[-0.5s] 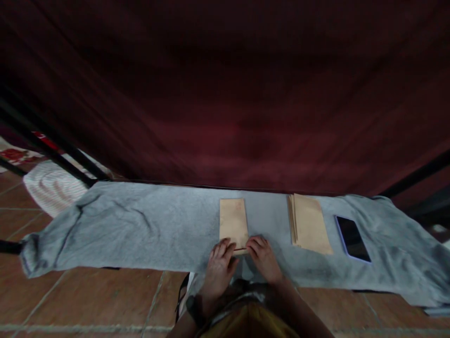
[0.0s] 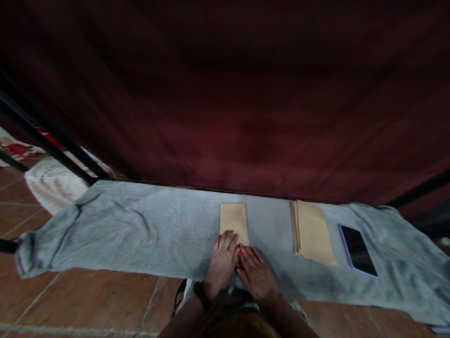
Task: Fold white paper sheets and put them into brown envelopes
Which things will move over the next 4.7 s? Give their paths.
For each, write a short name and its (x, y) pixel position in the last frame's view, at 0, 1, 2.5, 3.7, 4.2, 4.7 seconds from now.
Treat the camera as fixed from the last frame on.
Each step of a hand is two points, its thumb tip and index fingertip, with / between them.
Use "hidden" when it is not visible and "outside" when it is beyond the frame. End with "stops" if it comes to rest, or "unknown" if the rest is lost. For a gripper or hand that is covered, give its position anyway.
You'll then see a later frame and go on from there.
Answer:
brown paper envelope: (234, 226) (234, 229) (259, 222) (259, 232) stops
left hand: (235, 249)/(238, 237) (245, 246)/(247, 230) (261, 252)/(259, 233) (267, 234)/(268, 220) (266, 237)/(268, 224) (262, 266)/(267, 253)

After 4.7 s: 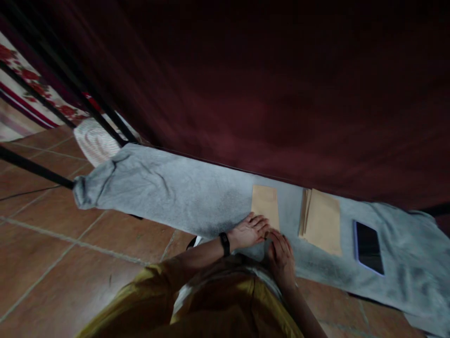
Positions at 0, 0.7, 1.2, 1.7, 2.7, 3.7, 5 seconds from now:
brown paper envelope: (265, 209) (265, 208) (264, 210) (279, 205) (327, 221) stops
smartphone in purple case: (368, 247) (368, 247) (368, 247) (368, 247) (363, 237) (244, 214) (246, 213)
left hand: (263, 239)/(270, 230) (249, 242)/(264, 238) (254, 223)/(250, 216) (268, 217)/(262, 208) (303, 229)/(299, 223) (239, 211)/(248, 213) (236, 209)/(253, 214)
right hand: (272, 247)/(268, 234) (273, 246)/(266, 233) (268, 237)/(266, 226) (334, 247)/(332, 233) (362, 253)/(377, 244) (254, 219)/(254, 208) (249, 228)/(255, 217)

